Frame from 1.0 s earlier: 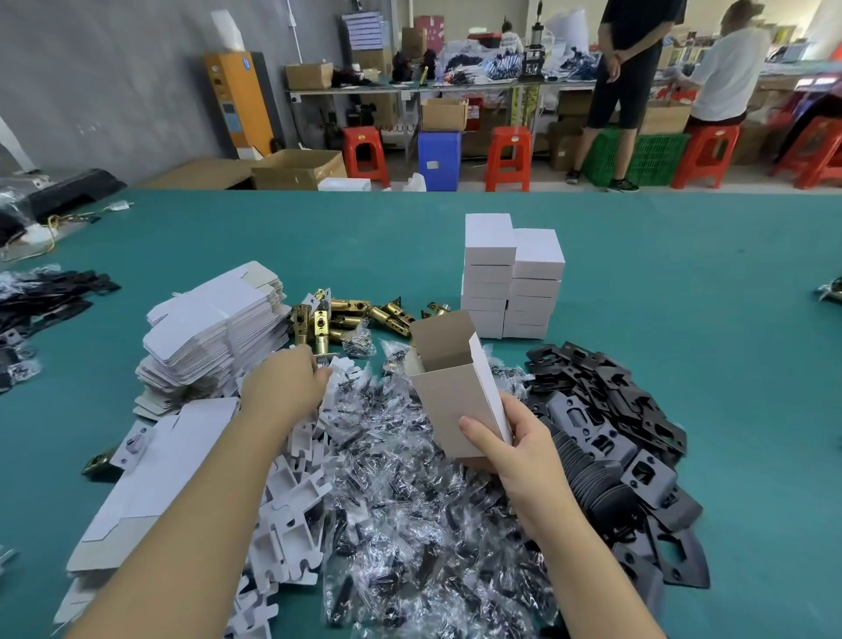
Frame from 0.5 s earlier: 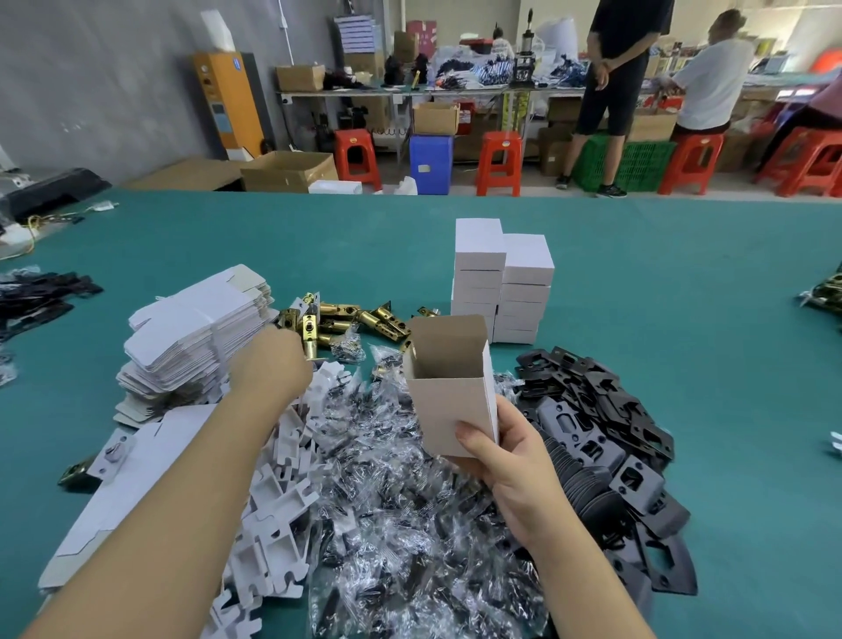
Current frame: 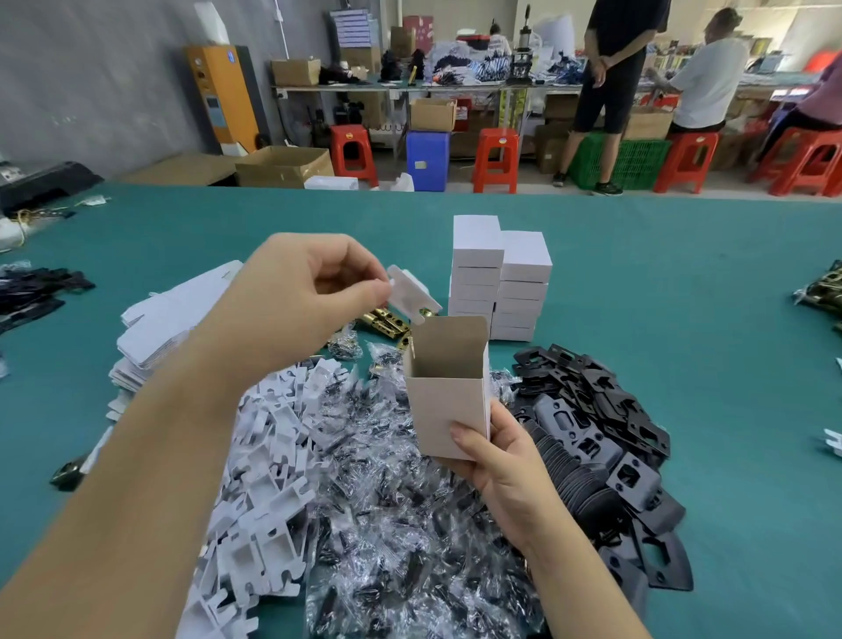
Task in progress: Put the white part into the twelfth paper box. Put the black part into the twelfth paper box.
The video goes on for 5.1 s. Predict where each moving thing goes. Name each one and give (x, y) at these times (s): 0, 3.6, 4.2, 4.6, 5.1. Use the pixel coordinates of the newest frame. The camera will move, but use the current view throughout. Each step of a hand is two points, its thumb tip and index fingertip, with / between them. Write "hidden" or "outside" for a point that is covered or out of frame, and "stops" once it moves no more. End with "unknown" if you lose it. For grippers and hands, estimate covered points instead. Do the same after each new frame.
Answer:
small white paper box: (449, 393) (417, 384) (433, 407) stops
black metal plate: hidden (550, 399) (408, 345) (412, 339) (421, 353)
left hand: (388, 290)/(387, 292) (557, 384)/(540, 399) (393, 345)/(417, 330) (405, 339)/(414, 325) (407, 328)/(416, 328)
right hand: (447, 433)/(449, 390) (430, 434)/(430, 415) (432, 433)/(431, 407) stops

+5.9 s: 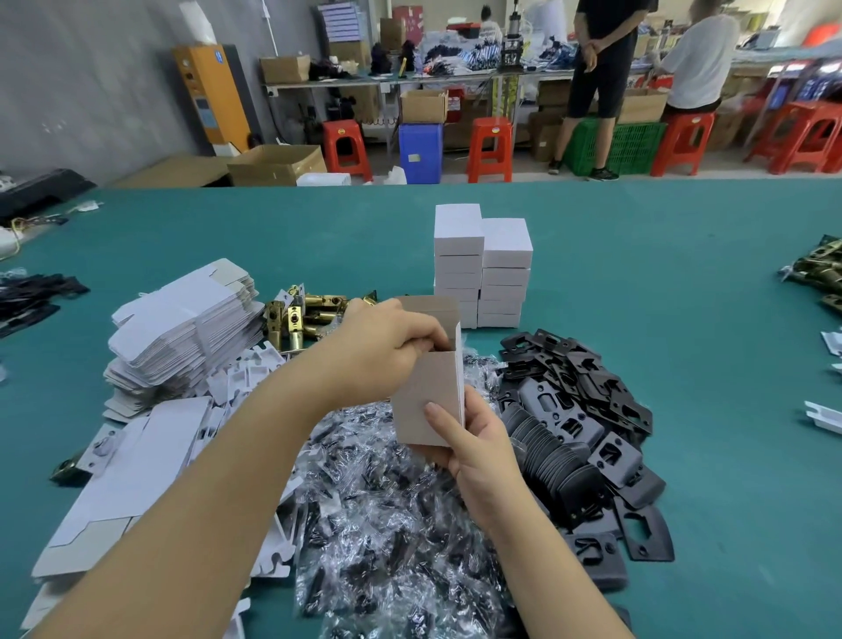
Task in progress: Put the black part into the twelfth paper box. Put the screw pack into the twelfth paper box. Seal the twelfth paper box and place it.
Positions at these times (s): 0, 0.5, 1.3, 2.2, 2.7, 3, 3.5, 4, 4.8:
small white paper box: (429, 385) (444, 370) (436, 373) (426, 382) (433, 376) (424, 379) (422, 403) (421, 408) (419, 414)
clear screw pack: hidden hidden (334, 380) (418, 342) hidden hidden hidden hidden hidden
left hand: (426, 327)/(454, 346) (354, 353)/(365, 353) (327, 362)/(341, 362) (418, 317)/(436, 312) (400, 309)/(404, 286) (409, 387)/(420, 343) (409, 404)/(419, 369) (403, 364)/(419, 368) (406, 357)/(423, 355)
right hand: (421, 407)/(424, 379) (436, 400)/(441, 374) (429, 406)/(435, 379) (420, 410)/(425, 380) (425, 405)/(429, 375) (423, 406)/(428, 373) (437, 404)/(437, 367) (436, 406)/(434, 368) (443, 391)/(450, 367)

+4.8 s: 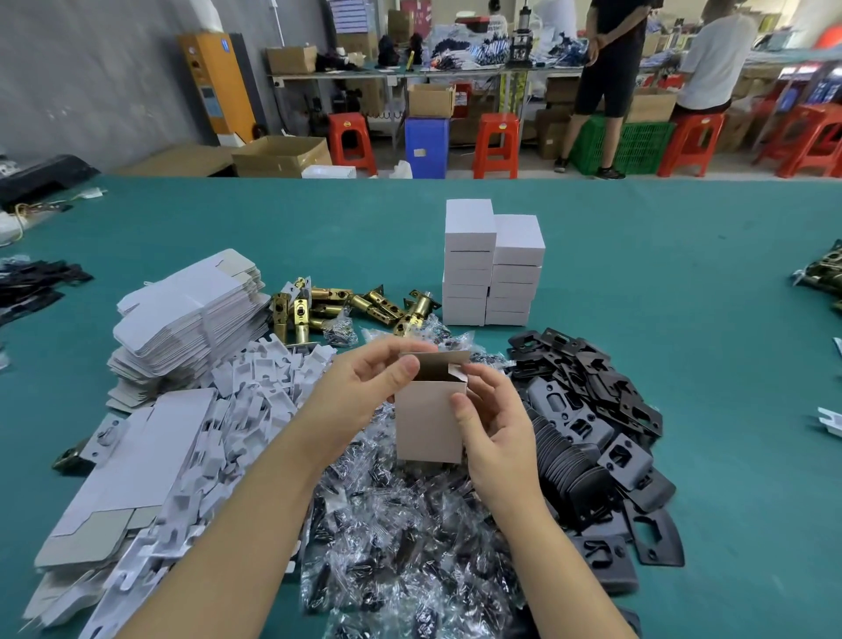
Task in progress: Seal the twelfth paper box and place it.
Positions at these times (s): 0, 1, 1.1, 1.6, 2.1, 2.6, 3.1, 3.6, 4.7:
small white paper box: (430, 411) (431, 420) (431, 420) (426, 419) (427, 420) (427, 424) (430, 422) (434, 402) (536, 216)
left hand: (418, 353)/(436, 351) (432, 392)/(444, 363) (431, 389)/(443, 362) (427, 376)/(441, 357) (429, 379)/(443, 359) (434, 390)/(452, 372) (424, 409)/(446, 365) (420, 414)/(423, 372) (396, 392)/(393, 359)
right hand: (455, 389)/(462, 365) (460, 386)/(459, 361) (456, 390)/(457, 360) (450, 397)/(459, 352) (459, 394)/(453, 355) (458, 398)/(445, 371) (451, 400)/(442, 383) (482, 388)/(472, 359) (553, 220)/(546, 221)

